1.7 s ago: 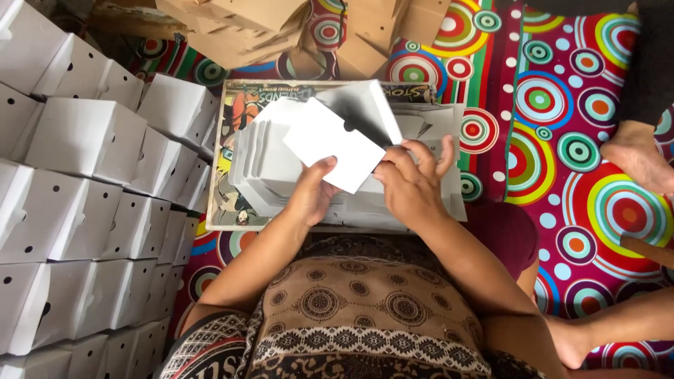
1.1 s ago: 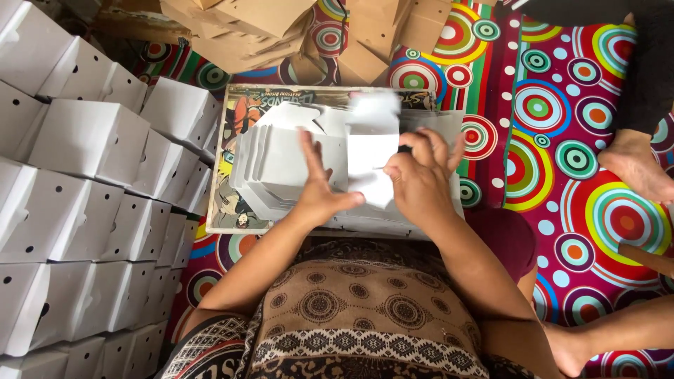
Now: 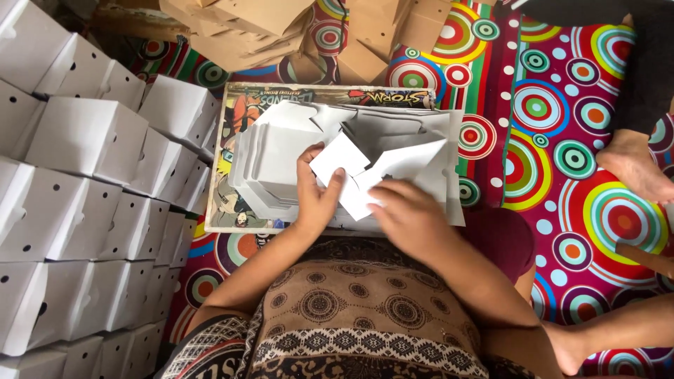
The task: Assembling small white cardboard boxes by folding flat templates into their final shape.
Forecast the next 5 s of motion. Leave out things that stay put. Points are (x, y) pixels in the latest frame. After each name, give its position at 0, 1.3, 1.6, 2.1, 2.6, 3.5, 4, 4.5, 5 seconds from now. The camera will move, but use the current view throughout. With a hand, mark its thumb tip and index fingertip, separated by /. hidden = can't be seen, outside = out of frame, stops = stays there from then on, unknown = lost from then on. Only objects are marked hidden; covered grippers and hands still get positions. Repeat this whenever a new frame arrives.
white cardboard box: (374, 168) (358, 192) (361, 274) (431, 193) (335, 143) (337, 153) (349, 158) (347, 168) (353, 167)
left hand: (340, 169)/(321, 152) (257, 219)/(257, 146) (261, 221)/(344, 218) (342, 234)/(350, 234) (326, 163)/(319, 169) (349, 186)/(338, 191) (349, 182)/(340, 189) (350, 226)/(351, 200) (262, 169)/(258, 146)
right hand: (369, 205)/(366, 193) (388, 232)/(387, 238) (444, 241)/(450, 238) (551, 92)/(564, 89) (456, 140)/(453, 128) (401, 194)/(398, 197) (428, 169)/(427, 173) (443, 189)/(443, 185) (415, 214)/(419, 170)

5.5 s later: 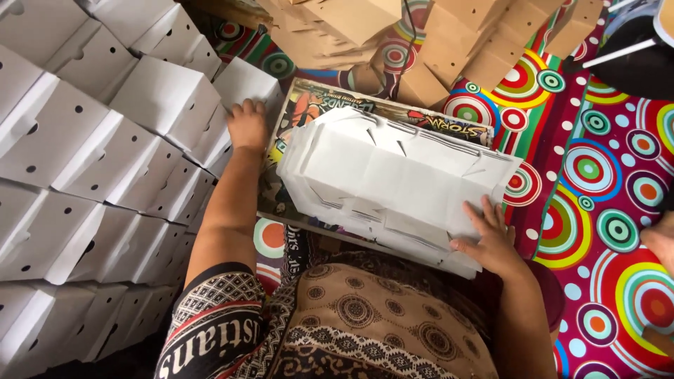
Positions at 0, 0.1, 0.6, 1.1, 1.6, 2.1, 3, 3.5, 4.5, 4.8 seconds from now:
white cardboard box with holes: (249, 88) (248, 87) (263, 39) (422, 173) (432, 200) (436, 204) (425, 165) (424, 158) (453, 145) (390, 159)
left hand: (258, 110)/(258, 108) (257, 109)/(257, 109) (265, 72)/(265, 75) (409, 203)/(403, 205) (391, 233)/(359, 144) (364, 227)/(387, 198) (357, 164)/(385, 173) (369, 185)/(387, 180) (412, 238)/(378, 205) (414, 235)/(422, 205)
right hand: (449, 240)/(464, 203) (450, 241)/(465, 204) (472, 210)/(481, 192) (409, 206)/(408, 197) (478, 198)/(473, 197) (530, 196)/(528, 196) (440, 206)/(442, 208) (424, 209)/(434, 196) (429, 183)/(425, 182) (409, 217)/(408, 211)

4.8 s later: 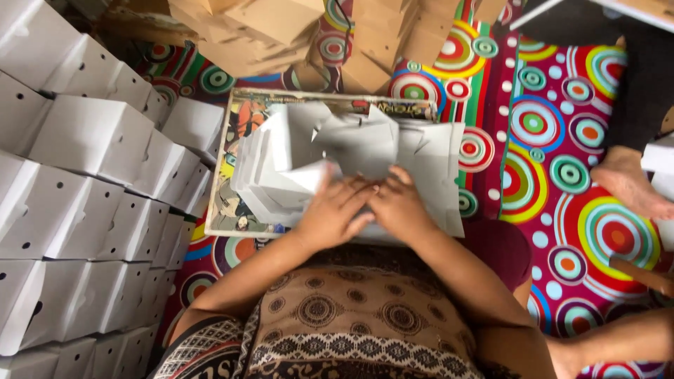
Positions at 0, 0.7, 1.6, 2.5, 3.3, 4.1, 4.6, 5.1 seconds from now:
white cardboard box with holes: (339, 147) (351, 148) (362, 173) (362, 173) (362, 173) hidden hidden hidden
white cardboard box: (91, 137) (91, 137) (91, 137) (85, 135) (272, 138) (368, 178) (359, 177) (366, 162)
left hand: (374, 216)/(375, 185) (354, 186)/(349, 187) (214, 141)/(208, 136) (106, 148)/(105, 144) (243, 133)/(239, 141) (349, 183)/(308, 126) (347, 183)/(317, 143) (331, 169)/(324, 155)
right hand: (368, 199)/(366, 194) (394, 190)/(390, 189) (418, 227)/(415, 188) (414, 223)/(416, 189) (381, 191)/(392, 158) (411, 161)/(412, 163) (423, 155)/(431, 144) (425, 134)/(428, 127)

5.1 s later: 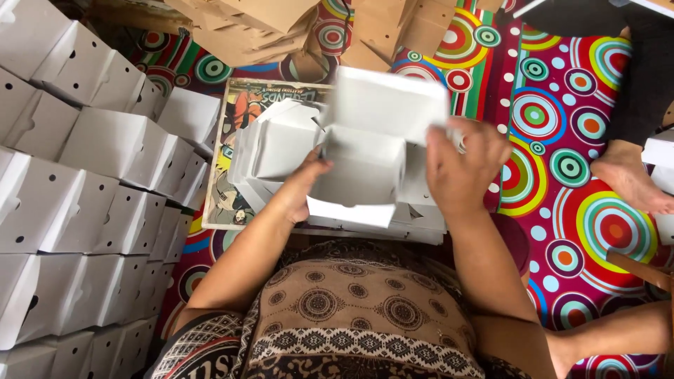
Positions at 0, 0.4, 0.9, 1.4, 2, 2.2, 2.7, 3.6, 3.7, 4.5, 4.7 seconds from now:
white cardboard box: (369, 158) (358, 160) (363, 158) (365, 152) (381, 168) (393, 156) (381, 153) (407, 130) (412, 135) (413, 138) (388, 147)
left hand: (332, 165)/(325, 150) (316, 169)/(330, 180) (316, 182)/(326, 187) (313, 180)/(327, 186) (363, 198)/(366, 162) (362, 191)/(363, 158) (329, 155)/(330, 159) (350, 175)/(372, 158) (359, 177)/(382, 157) (393, 163)/(395, 147) (377, 165)/(372, 166)
right hand: (429, 130)/(432, 123) (392, 174)/(396, 171) (404, 160)/(407, 159) (407, 154)/(411, 153) (387, 169)/(387, 173) (410, 149)/(412, 154) (405, 157)/(406, 158) (512, 148)/(512, 145) (425, 182)/(433, 166) (442, 162)/(441, 169) (450, 146)/(445, 152)

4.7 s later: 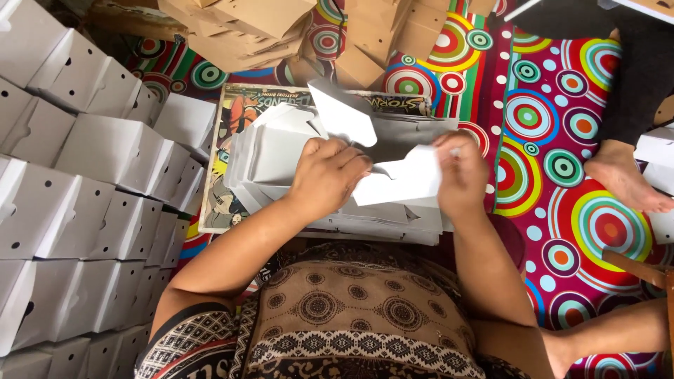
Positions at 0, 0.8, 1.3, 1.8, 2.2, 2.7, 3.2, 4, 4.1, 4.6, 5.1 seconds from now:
white cardboard box: (384, 147) (347, 105) (352, 167) (361, 166) (361, 166) (361, 166) (361, 166) hidden hidden hidden hidden
white cardboard box: (110, 152) (110, 152) (110, 152) (110, 152) (114, 148) (158, 98) (343, 141) (370, 156) (371, 152) (353, 131) (355, 135)
left hand: (373, 165)/(369, 166) (291, 159)/(293, 158) (290, 170)/(284, 164) (279, 192)/(271, 165) (156, 157)/(148, 151) (187, 139)/(178, 133) (348, 176)/(346, 177) (328, 200)/(330, 156) (309, 178)/(334, 159) (304, 160)/(330, 156) (297, 154)/(330, 153)
right hand: (445, 146)/(440, 151) (433, 171)/(434, 175) (434, 207)/(420, 207) (427, 221)/(430, 176) (424, 215)/(428, 176) (422, 180)/(427, 157) (361, 186)/(357, 166) (438, 149)/(436, 150) (463, 138)/(458, 132) (402, 173)/(397, 171) (385, 171)/(388, 173)

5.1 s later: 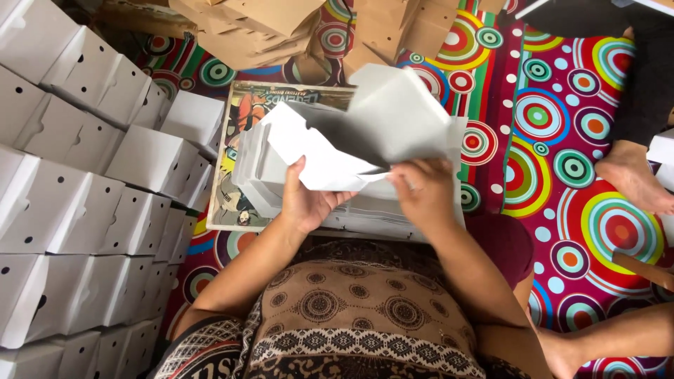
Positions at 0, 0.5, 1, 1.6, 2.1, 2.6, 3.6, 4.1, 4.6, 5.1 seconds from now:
white cardboard box: (358, 137) (364, 142) (346, 124) (348, 129) (347, 137) (357, 141) (350, 140) (358, 165) stops
white cardboard box: (153, 160) (153, 160) (153, 160) (153, 160) (153, 160) (153, 160) (153, 160) (153, 160) (137, 162) (146, 158)
left hand: (300, 156)/(334, 155) (324, 178)/(343, 167) (345, 188)/(330, 160) (372, 215)/(379, 188) (347, 180)/(345, 183) (337, 188)/(336, 182) (342, 179)/(342, 180) (306, 171)/(307, 159) (205, 159)/(198, 145) (175, 167)/(176, 168)
right hand: (389, 173)/(392, 175) (371, 187)/(380, 175) (385, 185)/(395, 183) (379, 193)/(377, 188) (391, 187)/(386, 190) (427, 192)/(425, 192) (403, 188)/(392, 188) (438, 194)/(435, 178) (418, 207)/(424, 172) (416, 199)/(423, 170)

